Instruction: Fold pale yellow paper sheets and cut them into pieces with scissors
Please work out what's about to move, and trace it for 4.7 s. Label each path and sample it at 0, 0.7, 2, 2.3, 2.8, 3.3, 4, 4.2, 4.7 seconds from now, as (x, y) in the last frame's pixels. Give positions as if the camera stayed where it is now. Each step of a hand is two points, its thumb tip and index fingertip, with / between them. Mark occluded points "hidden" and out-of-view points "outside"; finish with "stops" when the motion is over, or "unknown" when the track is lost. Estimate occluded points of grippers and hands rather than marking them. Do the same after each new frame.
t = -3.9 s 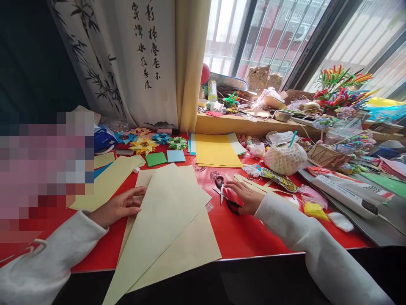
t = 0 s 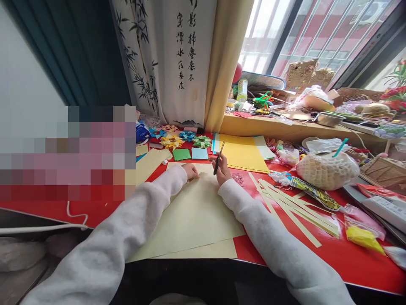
pale yellow sheet with slanted edge: (190, 213) (211, 189) (200, 183) stops
long pale yellow rectangular paper: (147, 165) (147, 165) (143, 158) (165, 197) (167, 199) (162, 192) (141, 170) stops
right hand: (214, 163)/(215, 154) (224, 165)/(221, 156) (222, 171)/(219, 161) stops

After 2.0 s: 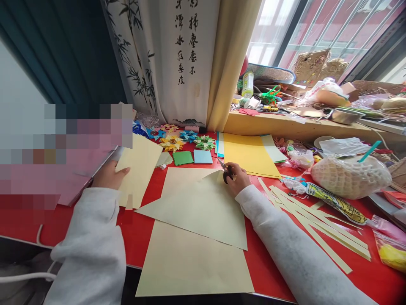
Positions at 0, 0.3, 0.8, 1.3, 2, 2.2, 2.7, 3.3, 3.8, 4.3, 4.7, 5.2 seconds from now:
black-handled scissors: (226, 169) (226, 170) (225, 171) (225, 173) (223, 173) (223, 173) (223, 173) (228, 168) (231, 167) (226, 173) (216, 196) hidden
pale yellow sheet with slanted edge: (206, 210) (206, 210) (206, 210) (206, 210) (207, 215) (207, 214) (209, 214) (211, 217) (213, 218) (184, 163) (189, 172) (210, 216)
long pale yellow rectangular paper: (136, 169) (165, 220) (167, 223) (160, 218) (130, 194) stops
left hand: (131, 166)/(124, 168) (158, 208)/(153, 196) (159, 211)/(155, 198) (154, 206)/(149, 191) (163, 220)/(166, 199) (173, 221)/(174, 207) (170, 220)/(173, 212) (170, 217)/(171, 209) (166, 207)/(166, 198) (135, 189)/(133, 188) (138, 190)/(139, 190) (168, 232)/(170, 195)
right hand: (229, 178)/(225, 166) (229, 178)/(225, 166) (228, 179)/(225, 166) (227, 178)/(223, 167) (227, 179)/(222, 168) (227, 179)/(222, 168) (227, 178)/(223, 167) (230, 175)/(228, 164) (231, 173)/(231, 163) (227, 178)/(227, 163) (218, 188)/(217, 182) (228, 175)/(228, 174)

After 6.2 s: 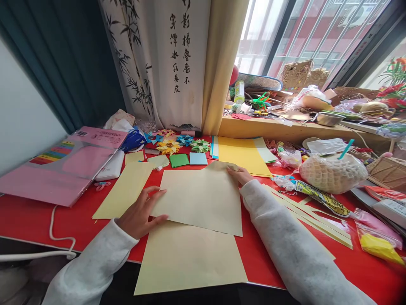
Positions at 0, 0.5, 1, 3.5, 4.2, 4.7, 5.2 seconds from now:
pale yellow sheet with slanted edge: (203, 201) (205, 203) (210, 202) hidden (277, 106) stops
pink pack of colored paper: (70, 165) (70, 165) (70, 165) (70, 165) (69, 170) (39, 176) (145, 150)
left hand: (164, 214)/(165, 191) (168, 226)/(169, 199) (168, 227)/(169, 203) (200, 178)/(205, 177) (111, 157)/(96, 148) (43, 122)/(40, 129) unknown

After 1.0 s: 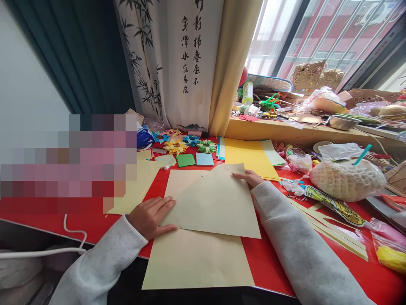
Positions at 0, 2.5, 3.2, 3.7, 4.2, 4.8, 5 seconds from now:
pale yellow sheet with slanted edge: (216, 203) hidden (291, 108) stops
pink pack of colored paper: (82, 165) (82, 165) (81, 165) (55, 170) (158, 149) (255, 268) (253, 265)
left hand: (174, 226)/(175, 202) (207, 178)/(212, 178) (121, 154)/(108, 146) (63, 119)/(60, 126) (200, 237)/(207, 182) (154, 233)/(166, 191) (177, 227)/(184, 200)

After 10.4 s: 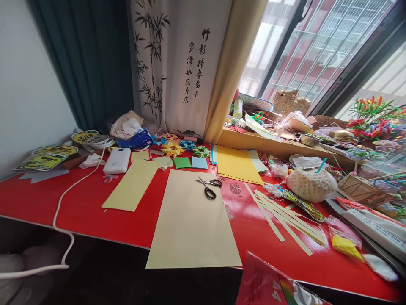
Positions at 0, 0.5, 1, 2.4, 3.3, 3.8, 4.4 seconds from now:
pink pack of colored paper: hidden hidden (214, 273) (217, 243) (210, 236) stops

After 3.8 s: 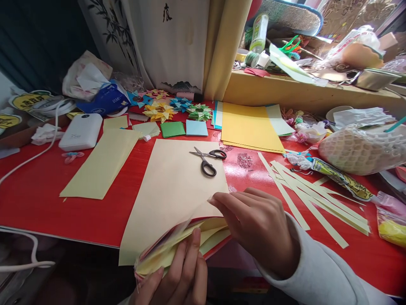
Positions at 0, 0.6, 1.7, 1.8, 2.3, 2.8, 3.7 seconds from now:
left hand: (195, 273)/(201, 262) (191, 283)/(203, 253) (190, 255)/(197, 249) stops
right hand: (215, 202)/(219, 208) (212, 199)/(215, 196) (203, 225)/(200, 220) (196, 238)/(195, 227) (197, 236)/(192, 227) (198, 241)/(195, 233) (200, 252)/(196, 242)

